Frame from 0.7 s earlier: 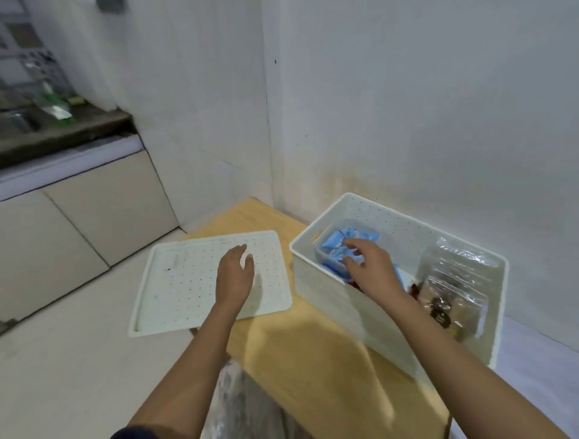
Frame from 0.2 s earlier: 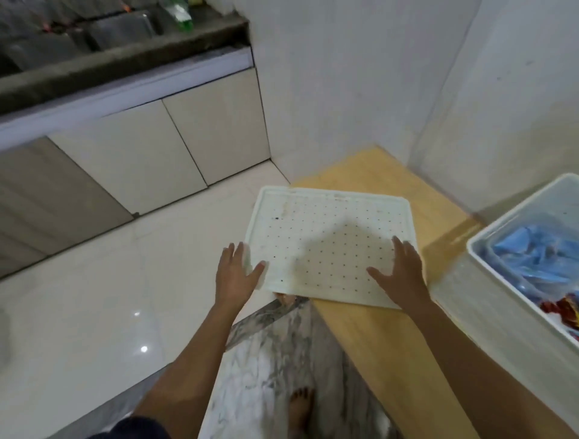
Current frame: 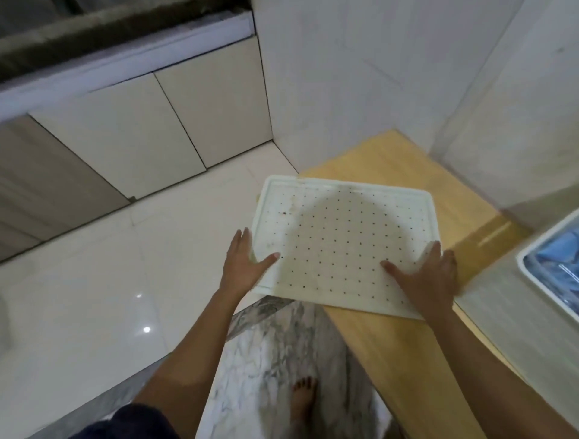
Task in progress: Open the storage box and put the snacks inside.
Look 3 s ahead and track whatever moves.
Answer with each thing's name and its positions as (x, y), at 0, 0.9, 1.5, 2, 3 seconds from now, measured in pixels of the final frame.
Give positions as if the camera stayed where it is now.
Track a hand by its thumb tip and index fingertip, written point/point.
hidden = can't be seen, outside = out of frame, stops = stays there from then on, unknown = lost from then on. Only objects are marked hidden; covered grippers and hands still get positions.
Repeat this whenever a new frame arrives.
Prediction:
white perforated storage box lid: (346, 244) (309, 193) outside outside outside
left hand: (279, 252)/(245, 228) (203, 234)/(162, 191) (570, 264)/(511, 159) outside outside
right hand: (381, 264)/(436, 244) (389, 212)/(481, 168) outside outside outside

